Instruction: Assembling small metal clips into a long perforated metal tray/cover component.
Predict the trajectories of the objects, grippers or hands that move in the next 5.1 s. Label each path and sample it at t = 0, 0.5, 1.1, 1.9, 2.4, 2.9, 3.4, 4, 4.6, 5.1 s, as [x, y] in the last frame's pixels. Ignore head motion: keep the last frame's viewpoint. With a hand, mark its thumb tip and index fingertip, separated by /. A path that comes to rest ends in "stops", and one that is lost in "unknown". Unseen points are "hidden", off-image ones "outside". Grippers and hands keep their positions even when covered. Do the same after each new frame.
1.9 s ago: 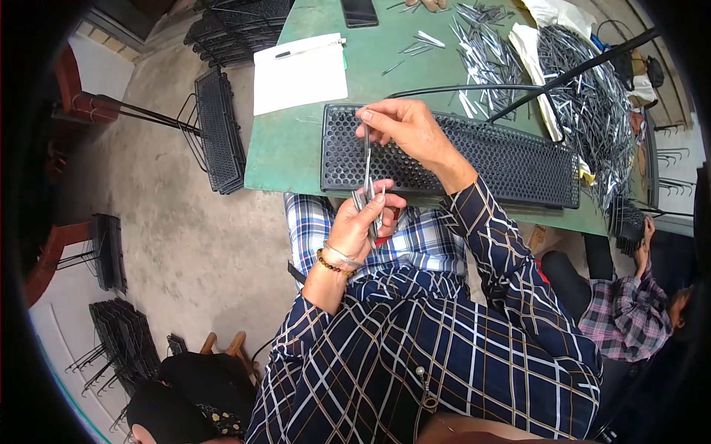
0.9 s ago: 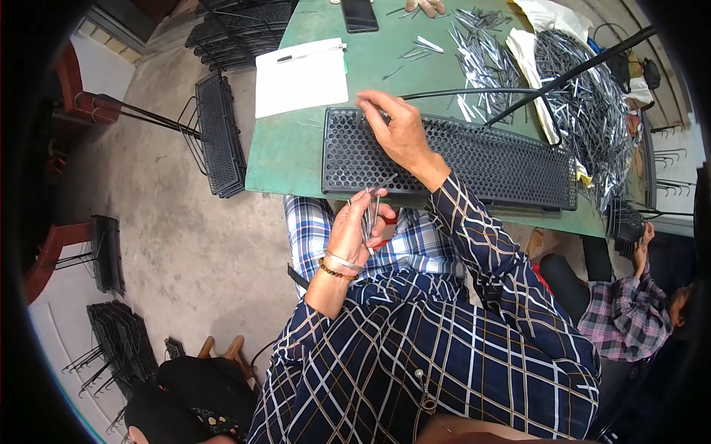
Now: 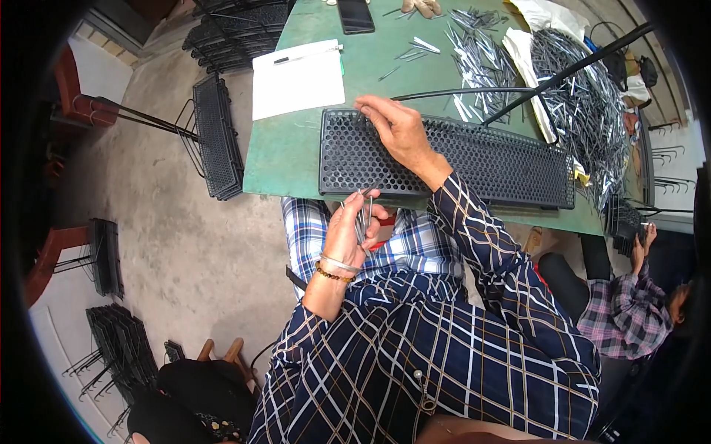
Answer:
bunch of thin metal clips: [363, 219] [365, 220] [356, 212] [373, 223] [368, 213] [380, 219] [384, 222] [380, 219] [388, 223] [375, 215]
left hand: [358, 195]/[376, 193] [361, 196]/[379, 194] [347, 186]/[366, 181] [385, 211]/[394, 205] [381, 201]/[393, 194] [393, 206]/[402, 197] [400, 216]/[407, 201] [395, 207]/[406, 197] [401, 219]/[412, 209] [389, 205]/[403, 196]
right hand: [367, 112]/[362, 100] [362, 123]/[352, 111] [372, 159]/[362, 150] [370, 123]/[365, 113] [371, 154]/[372, 148] [389, 115]/[387, 109] [376, 121]/[377, 110] [392, 154]/[386, 152] [385, 117]/[384, 108] [383, 179]/[379, 177]

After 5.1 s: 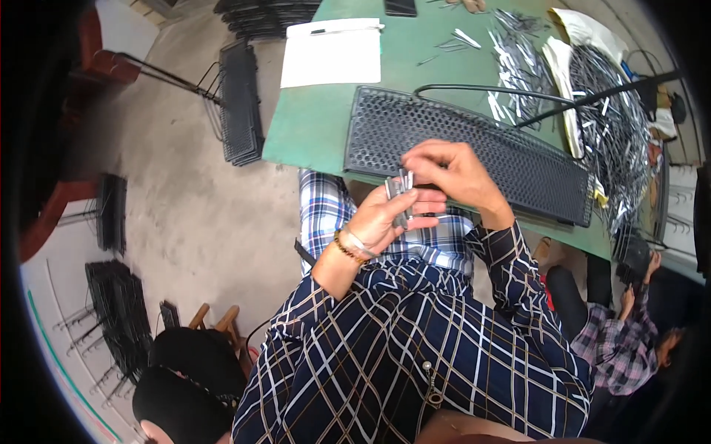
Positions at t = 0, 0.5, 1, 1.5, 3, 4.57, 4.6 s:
bunch of thin metal clips: [400, 199] [400, 201] [406, 207] hidden [410, 212] [427, 215] [427, 215]
thin metal clip: hidden [428, 152] [435, 100] hidden hidden hidden hidden
right hand: [414, 164]/[409, 161] [438, 134]/[428, 136] [444, 101]/[443, 91] [441, 104]/[436, 95] [417, 191]/[410, 186] [446, 113]/[448, 107] [447, 113]/[448, 107]

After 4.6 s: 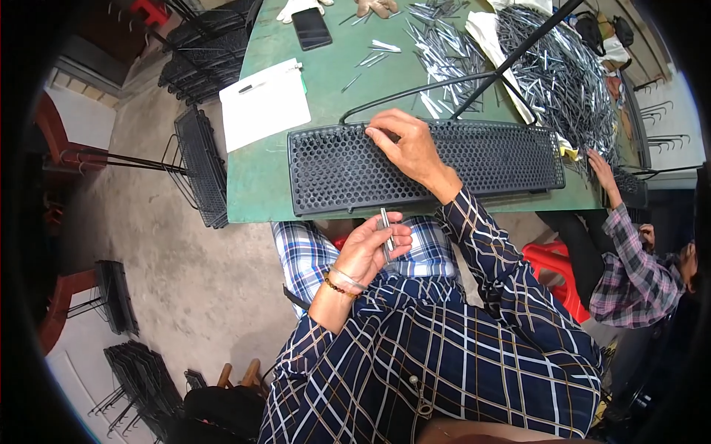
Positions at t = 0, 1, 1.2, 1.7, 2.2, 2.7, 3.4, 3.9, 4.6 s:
bunch of thin metal clips: [386, 234] [370, 225] [371, 231] [371, 224] [379, 236] [382, 238] [386, 240] [379, 229] hidden
left hand: [391, 227]/[400, 217] [374, 216]/[385, 204] [376, 217]/[388, 207] [372, 213]/[386, 207] [382, 224]/[391, 209] [388, 231]/[396, 212] [393, 232]/[401, 215] [389, 224]/[387, 197] [392, 232]/[365, 188]
right hand: [373, 133]/[374, 126] [373, 184]/[370, 178] [371, 209]/[367, 203] [371, 204]/[369, 200] [390, 123]/[387, 113] [389, 131]/[385, 115] [385, 133]/[379, 120] [392, 135]/[387, 121] [401, 172]/[397, 166]

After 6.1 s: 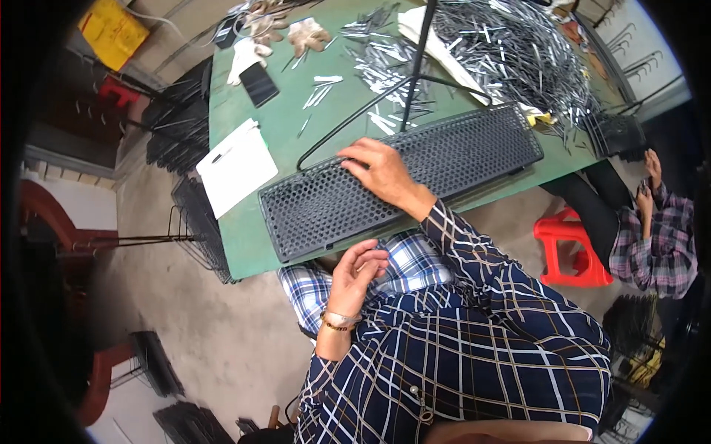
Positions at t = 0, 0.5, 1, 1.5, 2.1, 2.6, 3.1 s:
black perforated metal tray rack: [407, 174] [407, 174] [399, 176] [402, 175] [407, 185] [399, 187] [399, 187]
left hand: [375, 261]/[374, 243] [335, 260]/[332, 243] [263, 236]/[252, 228] [265, 236]/[255, 227] [262, 248]/[255, 239] [261, 244]/[248, 231] [275, 178]/[267, 158]
right hand: [346, 165]/[343, 154] [438, 149]/[436, 139] [522, 141]/[533, 136] [521, 157]/[534, 151] [526, 133]/[534, 130] [457, 80]/[477, 67] [457, 83]/[472, 66]

